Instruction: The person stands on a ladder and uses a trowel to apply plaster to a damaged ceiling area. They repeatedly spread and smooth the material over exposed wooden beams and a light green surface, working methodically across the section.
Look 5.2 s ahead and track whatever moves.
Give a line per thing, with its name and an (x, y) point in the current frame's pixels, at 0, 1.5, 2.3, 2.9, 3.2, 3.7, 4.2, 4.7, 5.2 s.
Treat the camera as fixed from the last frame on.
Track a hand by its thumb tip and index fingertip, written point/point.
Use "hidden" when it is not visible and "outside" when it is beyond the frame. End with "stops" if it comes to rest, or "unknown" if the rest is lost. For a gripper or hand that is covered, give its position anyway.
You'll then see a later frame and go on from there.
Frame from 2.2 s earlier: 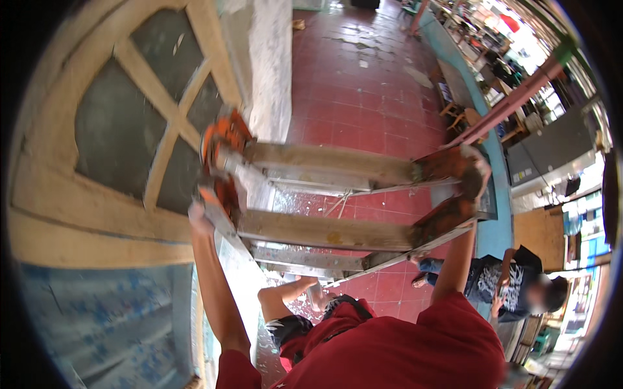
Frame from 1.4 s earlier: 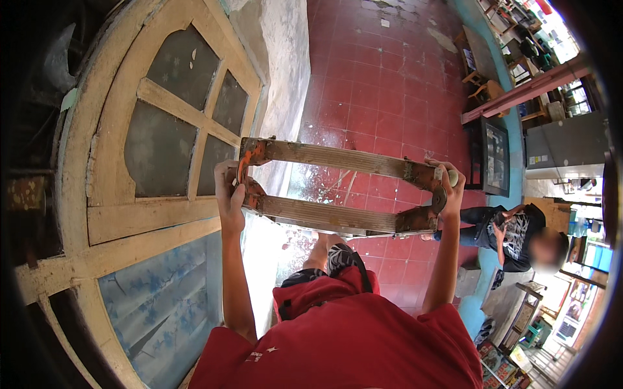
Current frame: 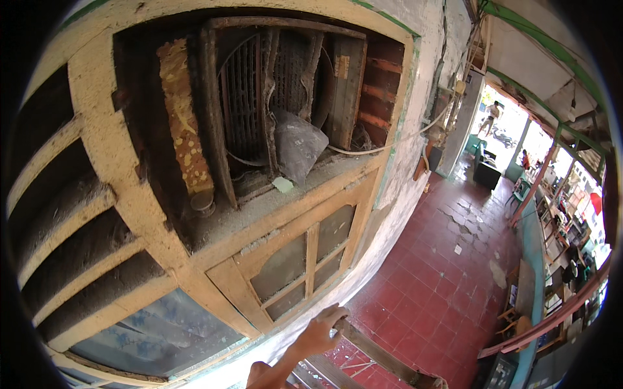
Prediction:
metal scraper with pale yellow handle: hidden hidden (377, 316) (361, 298) (356, 296) (341, 304) (332, 292) (339, 34) outside
left hand: (341, 331)/(348, 314) (344, 330)/(347, 324) (345, 331)/(348, 324) (343, 338)/(352, 327) (344, 335)/(353, 323) (348, 332)/(357, 318) (347, 338)/(355, 323) (314, 248)/(306, 230) outside
right hand: (424, 361)/(421, 358) (427, 383)/(427, 384) (367, 308)/(376, 315) (360, 311)/(355, 312) (357, 310)/(358, 316) (342, 313)/(344, 319) (357, 305)/(360, 305) (395, 46)/(330, 52) (354, 4)/(298, 19)

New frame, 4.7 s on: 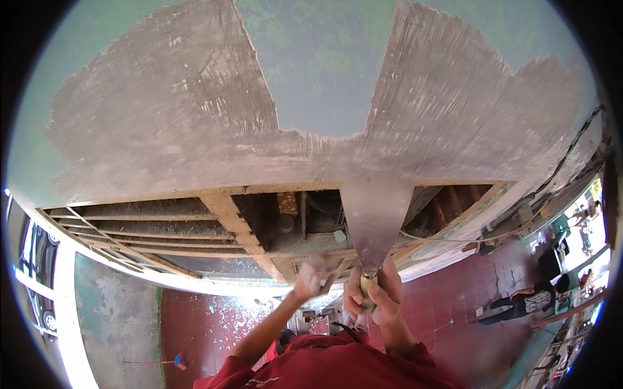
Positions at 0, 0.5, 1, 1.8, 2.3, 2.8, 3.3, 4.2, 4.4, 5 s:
metal scraper with pale yellow handle: (373, 238) (362, 222) (351, 217) (351, 212) (353, 207) (356, 209) (359, 203) (364, 196) (369, 193) (396, 151)
left hand: (335, 278)/(334, 270) (379, 220)/(396, 204) (354, 191)/(361, 158) (353, 185)/(357, 150) (353, 178)/(357, 139) (355, 177)/(358, 137) (358, 168)/(360, 125) (363, 156)/(366, 113) (364, 148)/(365, 102) (371, 86)/(361, 21)
right hand: (373, 283)/(358, 248) (353, 270)/(340, 239) (337, 269)/(327, 234) (333, 269)/(323, 231) (332, 268)/(322, 228) (334, 267)/(326, 223) (337, 263)/(331, 218) (345, 258)/(339, 210) (351, 259)/(347, 202) (377, 228)/(373, 158)

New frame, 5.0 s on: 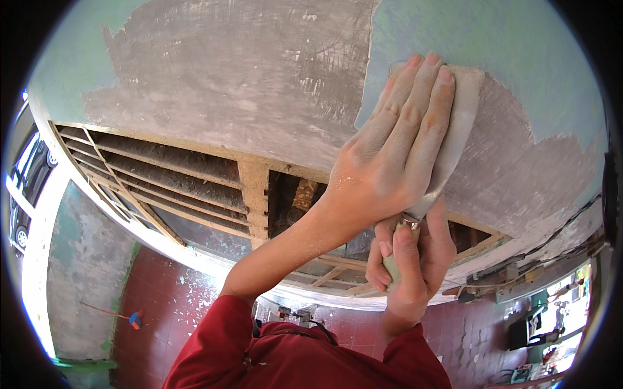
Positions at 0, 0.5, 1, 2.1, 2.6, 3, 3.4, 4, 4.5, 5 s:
metal scraper with pale yellow handle: (433, 167) (449, 136) (460, 134) (367, 211) (359, 208) (314, 193) (310, 188) (310, 186) (308, 191) (306, 183)
left hand: (427, 114)/(442, 67) (444, 63)/(451, 5) (453, 72)/(457, 14) (366, 171)/(378, 176) (350, 165)/(358, 178) (324, 166)/(323, 157) (336, 168)/(322, 151) (333, 163)/(318, 145) (334, 160)/(317, 146) (337, 158)/(320, 145)
right hand: (401, 226)/(408, 171) (429, 176)/(431, 113) (440, 184)/(433, 120) (345, 261)/(383, 212) (338, 260)/(372, 209) (313, 253)/(331, 200) (308, 254)/(314, 204) (303, 250)/(314, 202) (301, 264)/(313, 207) (294, 269)/(310, 210)

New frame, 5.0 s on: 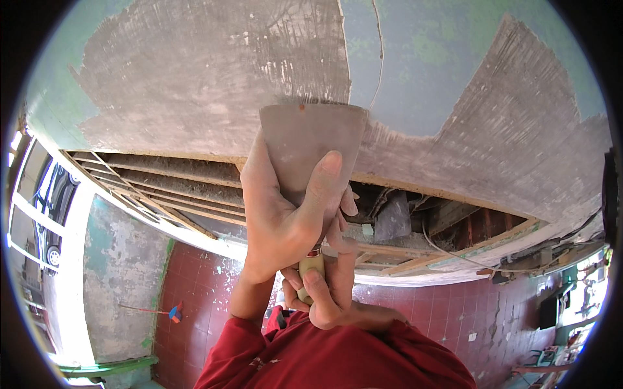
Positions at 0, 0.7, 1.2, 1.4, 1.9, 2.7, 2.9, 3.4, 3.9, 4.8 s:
metal scraper with pale yellow handle: (310, 185) (313, 186) (311, 184) (313, 185) (316, 187) (315, 184) (318, 186) (317, 184) (321, 169) (329, 179)
right hand: (307, 277)/(323, 209) (312, 279)/(326, 210) (309, 279)/(318, 213) (308, 277)/(314, 214) (311, 268)/(329, 204) (318, 272)/(323, 207) (319, 271)/(322, 208) (323, 269)/(333, 206) (325, 266)/(340, 191) (342, 257)/(348, 192)

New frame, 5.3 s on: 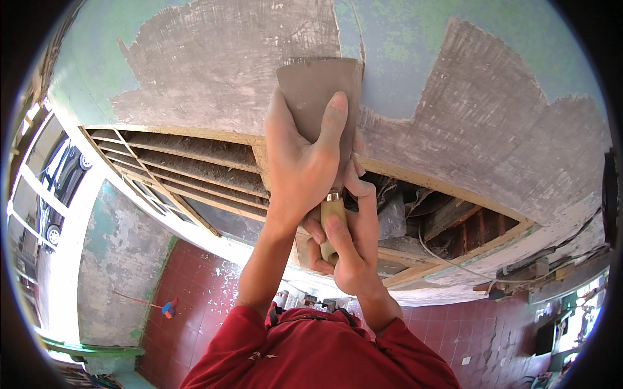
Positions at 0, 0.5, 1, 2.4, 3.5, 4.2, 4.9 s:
metal scraper with pale yellow handle: (324, 142) (325, 126) (324, 117) (325, 116) (316, 178) (309, 170) (309, 158)
left hand: (344, 94)/(329, 101) (340, 77)/(325, 84) (338, 67)/(324, 77) (336, 59)/(322, 63) (329, 145)/(316, 131) (325, 138)/(307, 121) (329, 125)/(307, 111)
right hand: (335, 214)/(340, 162) (336, 202)/(345, 144) (338, 193)/(346, 133) (345, 191)/(347, 131) (320, 235)/(325, 200) (306, 241)/(322, 191) (305, 238)/(324, 185)

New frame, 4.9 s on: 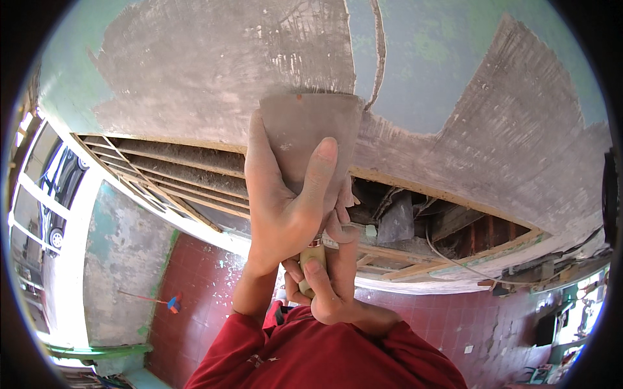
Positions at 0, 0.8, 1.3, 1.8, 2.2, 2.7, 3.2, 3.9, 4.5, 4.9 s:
metal scraper with pale yellow handle: (310, 175) (308, 181) (305, 176) (302, 170) (301, 168) (309, 175) (308, 162) (313, 174) (314, 183) (315, 181)
left hand: (334, 141)/(305, 118) (328, 145)/(299, 125) (327, 136)/(295, 119) (326, 135)/(298, 120) (325, 135)/(294, 116) (332, 135)/(301, 113) (330, 127)/(304, 109) (336, 138)/(306, 115) stops
right hand: (307, 263)/(327, 199) (307, 264)/(331, 200) (306, 261)/(324, 196) (304, 258)/(315, 208) (309, 258)/(319, 201) (312, 254)/(320, 205) (312, 249)/(316, 203) (316, 252)/(328, 198) (317, 255)/(330, 202) (318, 255)/(329, 209)

